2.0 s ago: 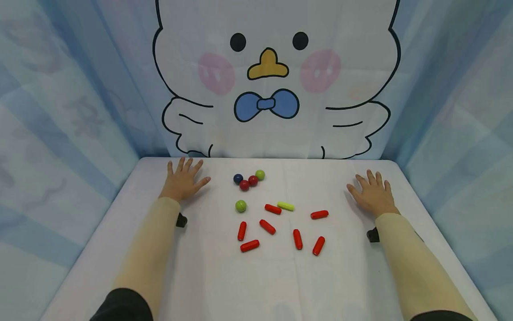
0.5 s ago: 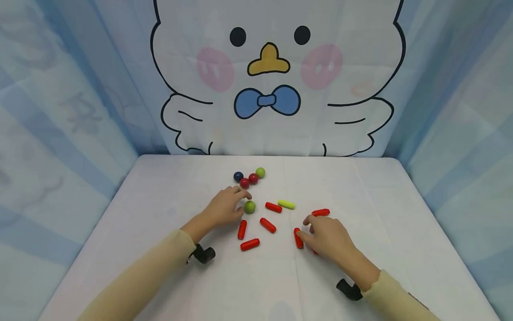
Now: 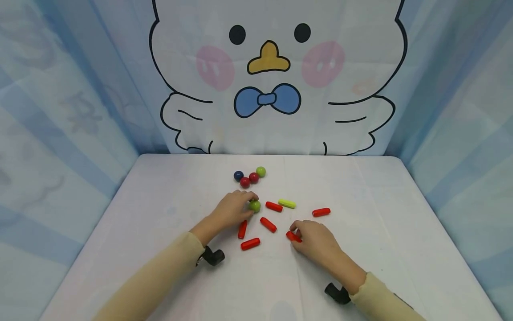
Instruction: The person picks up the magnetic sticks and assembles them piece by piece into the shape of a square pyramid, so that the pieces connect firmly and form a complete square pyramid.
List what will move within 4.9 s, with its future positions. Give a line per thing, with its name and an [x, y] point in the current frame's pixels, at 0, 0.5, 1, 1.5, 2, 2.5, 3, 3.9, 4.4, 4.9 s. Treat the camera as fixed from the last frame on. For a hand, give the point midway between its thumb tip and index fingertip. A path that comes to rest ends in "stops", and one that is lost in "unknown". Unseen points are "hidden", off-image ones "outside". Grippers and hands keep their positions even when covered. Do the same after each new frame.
green magnetic ball: [255, 206] [259, 211] [269, 234] [274, 238] [283, 231] [290, 233] [295, 241] [306, 256] [308, 246] [308, 242]
red magnetic stick: [294, 237] [294, 238] [291, 240] [289, 243] [292, 249] [287, 251] [284, 257] [289, 258] [293, 247] [292, 242]
dark red magnetic ball: [245, 182] [245, 182] [245, 182] [245, 182] [245, 182] [245, 182] [244, 185] [243, 191] [262, 208] [269, 236]
dark blue magnetic ball: [239, 176] [239, 176] [239, 176] [239, 176] [239, 176] [239, 176] [237, 175] [233, 174] [228, 174] [228, 174]
left hand: [257, 206] [262, 212] [272, 233] [278, 237] [275, 227] [259, 198] [253, 183] [247, 190] [266, 209] [273, 234]
right hand: [294, 237] [294, 239] [289, 240] [288, 243] [292, 243] [290, 248] [287, 256] [292, 260] [296, 249] [295, 244]

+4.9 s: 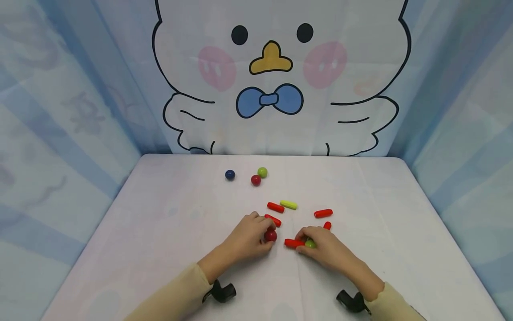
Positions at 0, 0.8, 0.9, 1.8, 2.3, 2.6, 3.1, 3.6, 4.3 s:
green magnetic ball: [310, 243] [308, 244] [308, 243] [301, 260] [297, 270] [288, 272] stops
red magnetic stick: [294, 243] [292, 244] [292, 243] [290, 250] [287, 253] [284, 254] stops
dark red magnetic ball: [271, 236] [276, 240] [277, 239] [276, 241] [280, 239] [283, 238] [282, 236] stops
red magnetic stick: [327, 226] [327, 226] [327, 226] [327, 226] [327, 226] [327, 226] [324, 231] [312, 235] [298, 232]
left hand: [275, 235] [280, 239] [280, 237] [271, 242] [289, 255] [291, 254] [287, 252] stops
right hand: [297, 245] [294, 245] [294, 245] [294, 249] [294, 252] [297, 251] [324, 232] [308, 237] [296, 234]

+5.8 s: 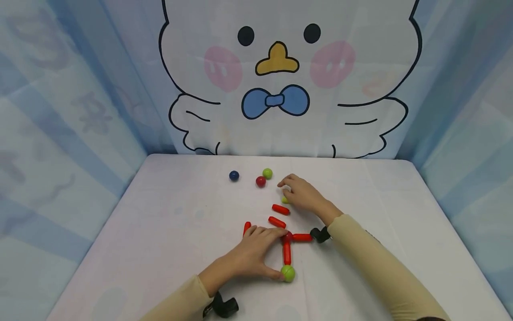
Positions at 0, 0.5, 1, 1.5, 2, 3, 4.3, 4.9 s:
green magnetic ball: [288, 273] [287, 274] [288, 273] [288, 274] [287, 273] [285, 253] [298, 229] [296, 227]
red magnetic stick: [287, 253] [286, 253] [287, 254] [287, 254] [287, 254] [298, 244] [315, 233] [313, 230]
dark red magnetic ball: [288, 236] [287, 237] [288, 238] [288, 238] [288, 238] [311, 234] [330, 236] [329, 233]
red magnetic stick: [302, 237] [302, 237] [303, 238] [303, 238] [303, 238] [321, 246] [332, 256] [330, 252]
green magnetic ball: [268, 174] [272, 176] [296, 183] [315, 211] [325, 236] [337, 263] [331, 271] [331, 268]
red magnetic stick: hidden hidden hidden hidden hidden [260, 245] [298, 263] [313, 268]
left hand: [289, 252] [288, 253] [291, 253] [291, 253] [290, 252] [276, 243] [302, 261] [315, 267]
right hand: [283, 189] [275, 174] [293, 185] [310, 213] [320, 238] [318, 242] [326, 268] [324, 265]

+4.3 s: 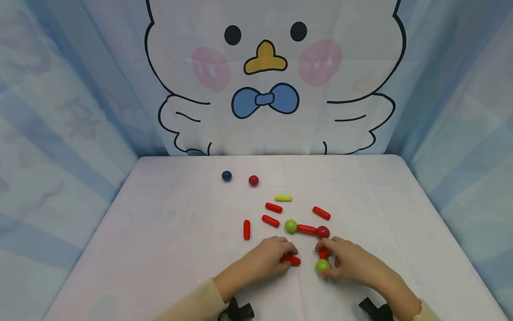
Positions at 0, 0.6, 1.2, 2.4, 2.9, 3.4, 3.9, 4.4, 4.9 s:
red magnetic stick: [324, 251] [323, 248] [319, 239] stops
green magnetic ball: [323, 267] [323, 263] [322, 260] [325, 257] stops
red magnetic stick: [292, 260] [306, 264] [305, 263] [306, 258] [309, 260] [309, 260] [310, 259] [308, 256] [309, 255]
dark red magnetic ball: [253, 180] [253, 180] [253, 180] hidden [252, 189] [257, 209] [278, 244] [289, 250] [290, 253]
left hand: [295, 258] [308, 263] [307, 261] [263, 185] [257, 190] [261, 209] [280, 243] [291, 250] [295, 253]

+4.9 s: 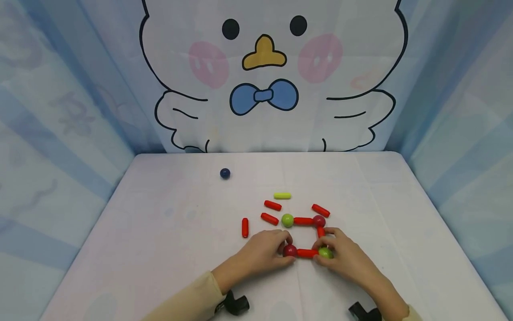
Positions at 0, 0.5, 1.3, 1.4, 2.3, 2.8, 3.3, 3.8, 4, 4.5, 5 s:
green magnetic ball: [288, 220] [288, 220] [288, 220] [288, 220] [286, 221] [286, 223] [281, 230] [271, 241] [267, 247] stops
red magnetic stick: [303, 221] [303, 221] [303, 221] [303, 221] [301, 223] [301, 223] [296, 226] [282, 230] [275, 233] stops
dark red magnetic ball: [319, 221] [319, 221] [319, 221] [319, 221] [317, 222] [316, 221] [310, 221] [293, 219] [283, 220] stops
red magnetic stick: [321, 235] [321, 235] [321, 235] [321, 235] [320, 238] [321, 237] [318, 236] [305, 230] [296, 228] stops
green magnetic ball: [325, 253] [325, 256] [325, 256] [325, 256] [324, 257] [327, 256] [327, 255] [318, 244] [316, 242] [310, 236] [312, 236]
dark red magnetic ball: [289, 251] [290, 253] [290, 253] [290, 253] [288, 255] [291, 258] [294, 263] [298, 267] stops
red magnetic stick: [245, 227] [252, 229] [263, 230] [269, 232] [287, 238] [288, 240] [287, 246] [285, 253] [283, 257] stops
red magnetic stick: [269, 218] [269, 218] [269, 218] [269, 218] [269, 218] [275, 222] [273, 216] [272, 211] [271, 209] [298, 213] [315, 223]
left hand: [294, 251] [268, 225] [264, 234] [269, 235] [288, 235] [281, 221] [275, 221] [277, 211] [279, 209] [289, 213] [283, 235]
right hand: [314, 254] [317, 236] [317, 237] [317, 237] [315, 238] [316, 237] [314, 237] [305, 227] [297, 223] [297, 216] [313, 225]

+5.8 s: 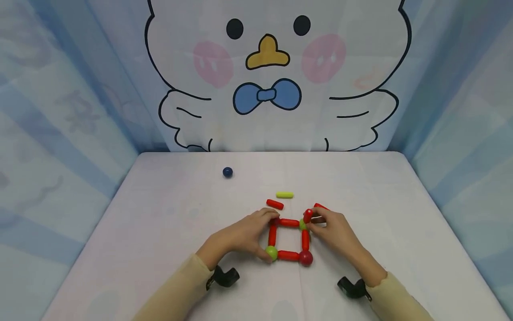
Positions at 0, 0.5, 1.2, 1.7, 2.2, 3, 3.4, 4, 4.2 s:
red magnetic stick: [321, 207] [322, 209] [325, 211] [327, 220] [314, 232] [307, 241] stops
left hand: [279, 236] [276, 235] [276, 232] [275, 231] [275, 231] [275, 231] [279, 223] [275, 204] [270, 204]
right hand: [308, 222] [310, 215] [327, 214] [327, 224] [312, 235] [303, 245] [303, 247] stops

